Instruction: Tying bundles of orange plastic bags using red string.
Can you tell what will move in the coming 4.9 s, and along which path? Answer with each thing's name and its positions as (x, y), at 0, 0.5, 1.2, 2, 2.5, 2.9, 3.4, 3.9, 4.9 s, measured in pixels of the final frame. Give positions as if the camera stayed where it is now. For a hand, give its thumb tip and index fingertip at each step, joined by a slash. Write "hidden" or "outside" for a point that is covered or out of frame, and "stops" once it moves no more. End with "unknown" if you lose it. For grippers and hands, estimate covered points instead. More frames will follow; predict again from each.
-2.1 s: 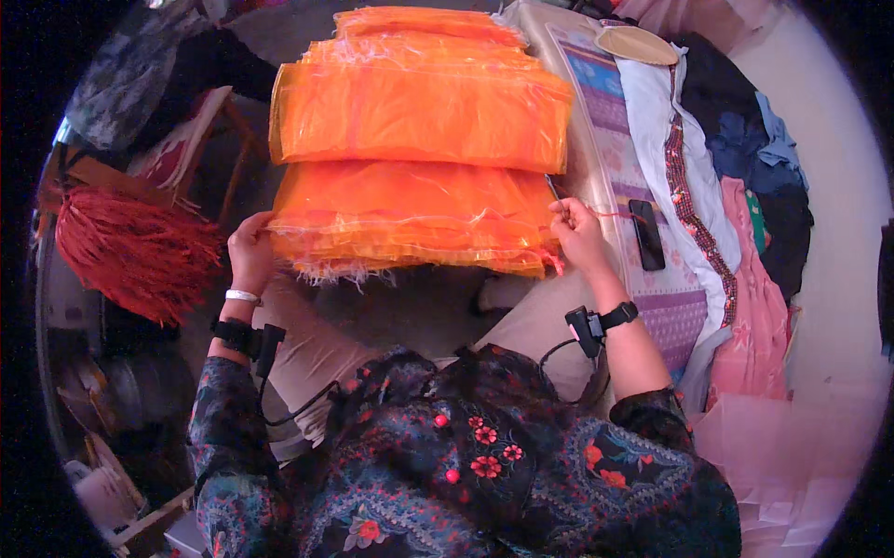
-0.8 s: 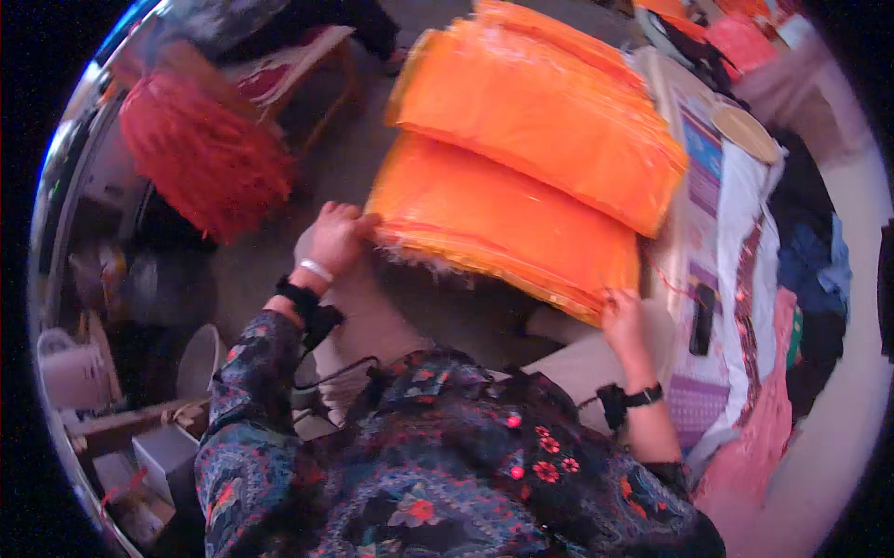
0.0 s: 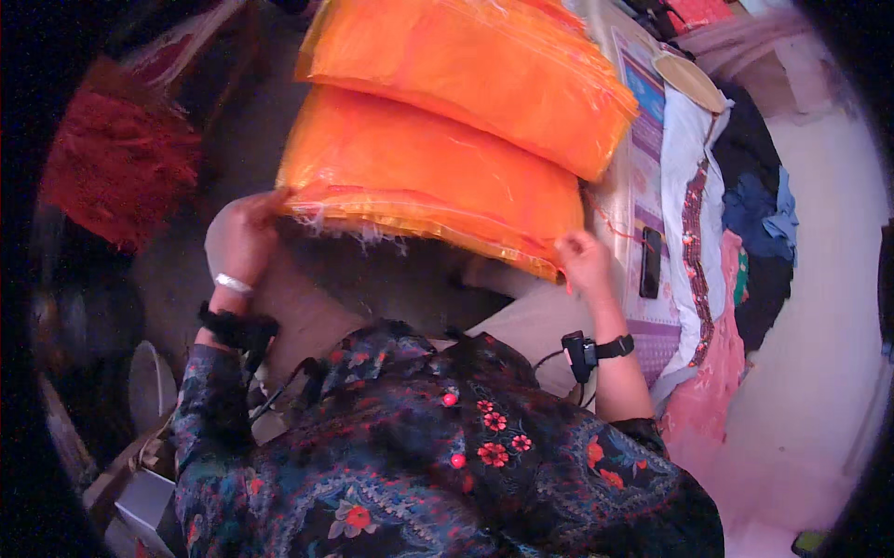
red plastic string: hidden hidden (174, 164) (356, 357) (377, 337) (303, 299) (376, 327) (376, 322) (469, 277)
long metal needle: hidden hidden hidden hidden hidden (434, 219) (439, 230) (445, 242) hidden
left hand: (266, 215)/(281, 188) (188, 153)/(189, 148) (234, 175)/(245, 163) (371, 245)/(391, 248) (326, 147)/(350, 155) (415, 223)/(424, 234) (433, 227)/(440, 225) (435, 236)/(440, 234) (365, 229)/(360, 225)
right hand: (565, 245)/(565, 243) (574, 237)/(569, 234) (484, 239)/(477, 240) (410, 299)/(399, 306) (407, 331)/(402, 336) (446, 243)/(435, 241) (442, 262)/(430, 262) (459, 263)/(443, 253) (595, 265)/(583, 267)

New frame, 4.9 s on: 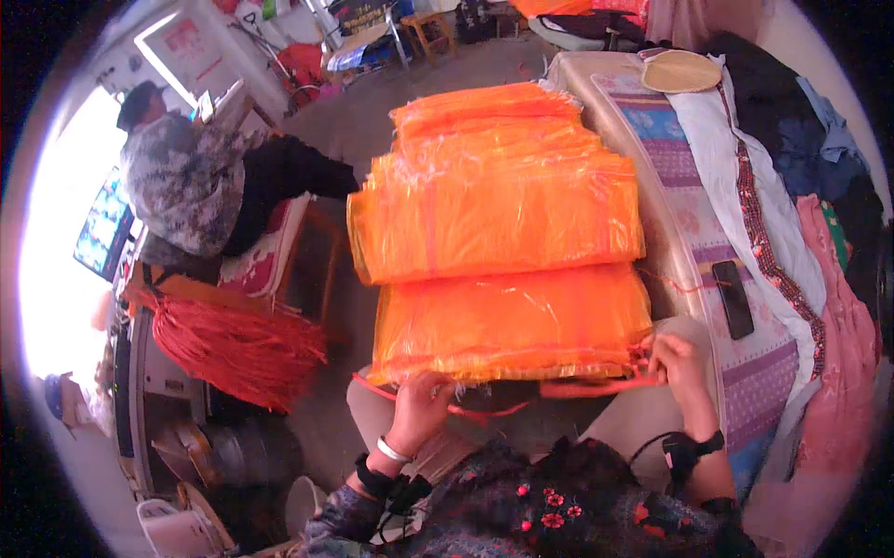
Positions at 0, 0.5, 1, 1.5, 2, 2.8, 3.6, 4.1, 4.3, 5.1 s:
orange mesh bag: (497, 220) (505, 212) (507, 249) (525, 279) (508, 298) (507, 313) (509, 322) (513, 337) (513, 333) (496, 318)
red plastic string: (538, 395) (614, 394) (609, 388) (630, 372) (602, 377) (616, 376) (615, 401) (609, 399) (607, 404) (610, 415)
long metal needle: hidden hidden (641, 329) (659, 312) hidden hidden hidden hidden hidden hidden
left hand: (448, 379)/(445, 377) (500, 215)/(497, 206) (513, 340)/(509, 326) (614, 361)/(623, 350) (502, 341)/(504, 322) (403, 301)/(406, 303) (406, 260)/(418, 255) (386, 294)/(390, 290) (382, 295)/(386, 299) (366, 334)/(368, 343)
right hand: (658, 338)/(650, 344) (658, 345)/(648, 346) (648, 346)/(639, 348) (657, 337)/(648, 336) (637, 329)/(644, 312) (656, 315)/(656, 310) (609, 314)/(629, 310) (607, 317)/(612, 316) (623, 313)/(616, 311) (601, 327)/(612, 304)

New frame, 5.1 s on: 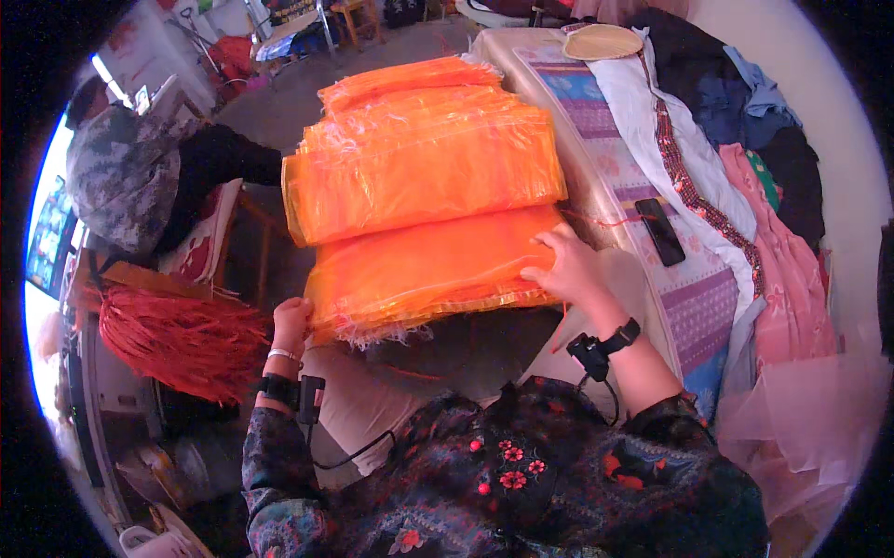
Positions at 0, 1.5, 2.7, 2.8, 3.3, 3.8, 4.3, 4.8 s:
orange mesh bag: (433, 265) (455, 262) (447, 262) (434, 260) (434, 258) (418, 254) (401, 256) (392, 262)
red plastic string: (559, 343) (542, 322) (558, 304) (561, 302) (571, 295) hidden hidden hidden
long metal needle: hidden (549, 248) (523, 253) (519, 256) (501, 266) (462, 248) (441, 243) hidden
left hand: (309, 300)/(311, 308) (525, 279)/(522, 263) (511, 264)/(511, 256) (504, 269)/(499, 256) (470, 277)/(471, 268) (421, 286)/(418, 275) (437, 270)/(428, 248) (439, 258)/(437, 241)
right hand: (536, 259)/(544, 236) (556, 276)/(555, 266) (527, 255)/(513, 241) (512, 251)/(496, 237) (526, 262)/(510, 256) (497, 243)/(475, 244) (470, 239)/(451, 236) (454, 245)/(435, 245)

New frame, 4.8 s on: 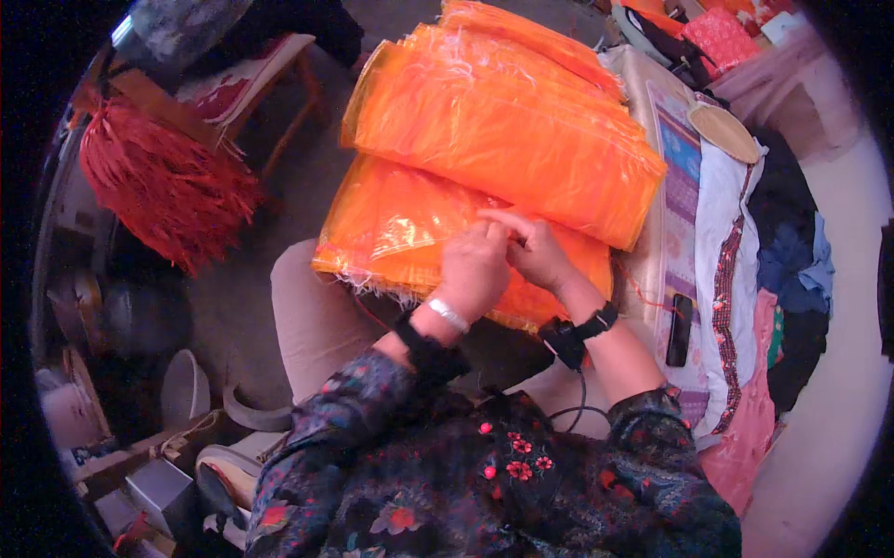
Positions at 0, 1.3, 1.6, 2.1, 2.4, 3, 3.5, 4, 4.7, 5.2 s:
orange mesh bag: (440, 223) (454, 228) (454, 221) (442, 201) (451, 219) (454, 210) (466, 214) (461, 202) (482, 205) (497, 196)
red plastic string: hidden (540, 307) (536, 301) (529, 293) (525, 287) (532, 285) (537, 283) (527, 280) (547, 265) (537, 278)
long metal needle: hidden (479, 247) (478, 249) (480, 242) (482, 238) (487, 231) (492, 225) hidden hidden hidden
left hand: (494, 251)/(504, 234) (436, 240)/(431, 241) (444, 240)/(442, 244) (490, 241)/(485, 227) (415, 247)/(414, 243) (499, 245)/(494, 234) (454, 252)/(447, 232) (497, 246)/(497, 224) (470, 237)/(468, 234) (497, 205)/(490, 195)
right hand: (511, 243)/(493, 230) (522, 258)/(500, 244) (516, 255)/(495, 242) (508, 223)/(495, 215) (506, 238)/(503, 242) (505, 237)/(478, 212) (528, 218)/(510, 221) (512, 231)/(481, 221) (537, 207)/(517, 214) (526, 214)/(496, 211)

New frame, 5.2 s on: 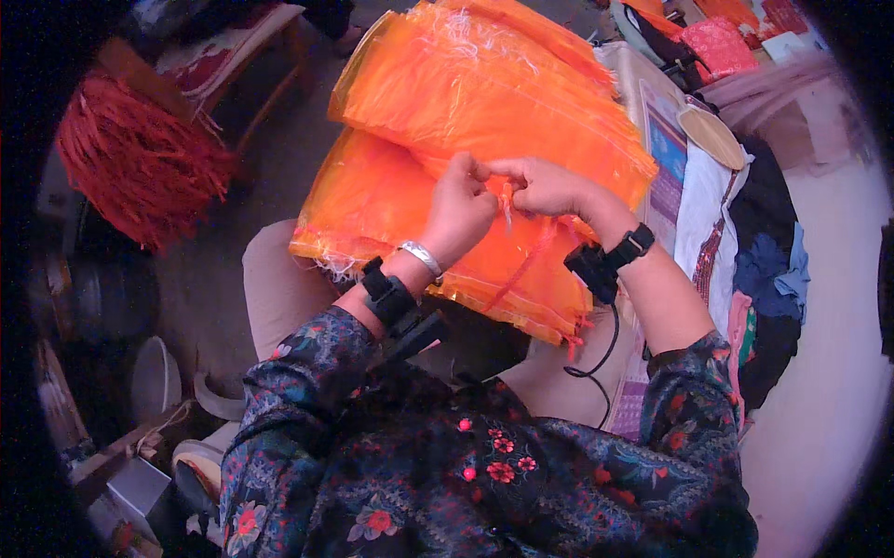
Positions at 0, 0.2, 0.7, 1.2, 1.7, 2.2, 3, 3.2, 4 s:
orange mesh bag: (489, 181) (481, 174) (491, 185) (508, 182) (525, 195) (524, 203) (500, 201) (492, 202) (469, 202)
red plastic string: (524, 268) (527, 255) (541, 247) (544, 239) (549, 246) (567, 255) (578, 266) (598, 279) (638, 307)
left hand: (488, 191)/(482, 180) (503, 220)/(501, 206) (473, 211)/(470, 212) (471, 199)/(472, 196) (491, 190)/(496, 191) (498, 204)/(496, 200) (491, 212)/(492, 208) (488, 216)/(487, 206) (503, 252)/(503, 247)
right hand: (517, 202)/(486, 196) (524, 195)/(492, 189) (532, 179)/(522, 180) (532, 179)/(531, 184) (533, 151)/(527, 123) (496, 208)/(488, 213) (529, 272)/(521, 273) (530, 265)/(515, 275) (679, 346)/(680, 341)

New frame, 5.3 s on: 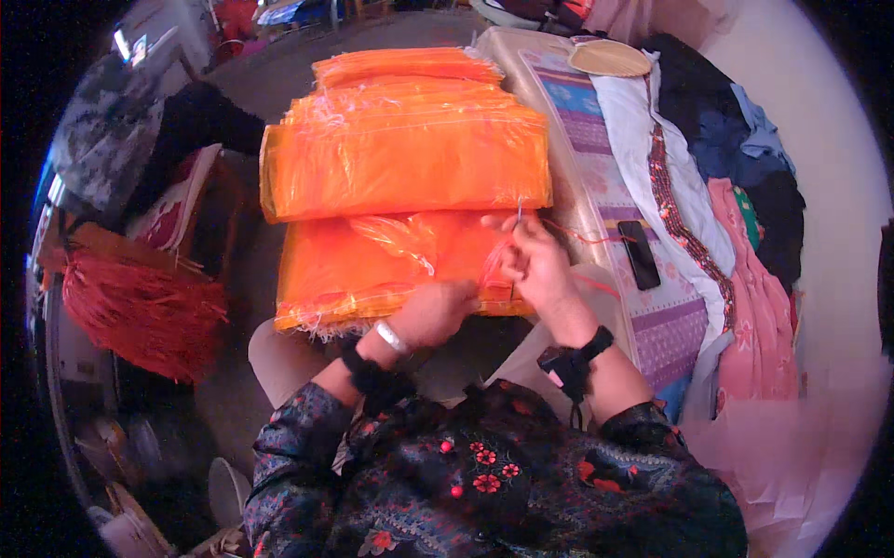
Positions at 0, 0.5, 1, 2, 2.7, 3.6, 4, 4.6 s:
red plastic string: (494, 265) (428, 307) (464, 325) (444, 328) (438, 326) (432, 339) (437, 365) (448, 362)
long metal needle: (520, 213) (503, 226) (484, 241) hidden hidden hidden (444, 305) (450, 310)
left hand: (471, 306)/(466, 303) (414, 273)/(438, 281) (444, 301)/(457, 313) (422, 304)/(425, 301) (423, 330)/(422, 336) (421, 328)/(412, 322) (423, 331)/(417, 330) (433, 331)/(430, 328)
right hand: (519, 225)/(508, 228) (430, 360)/(435, 373) (461, 259)/(462, 259) (440, 266)/(443, 259) (426, 316)/(439, 322) (418, 322)/(421, 324) (428, 322)/(434, 331) (439, 317)/(440, 326)

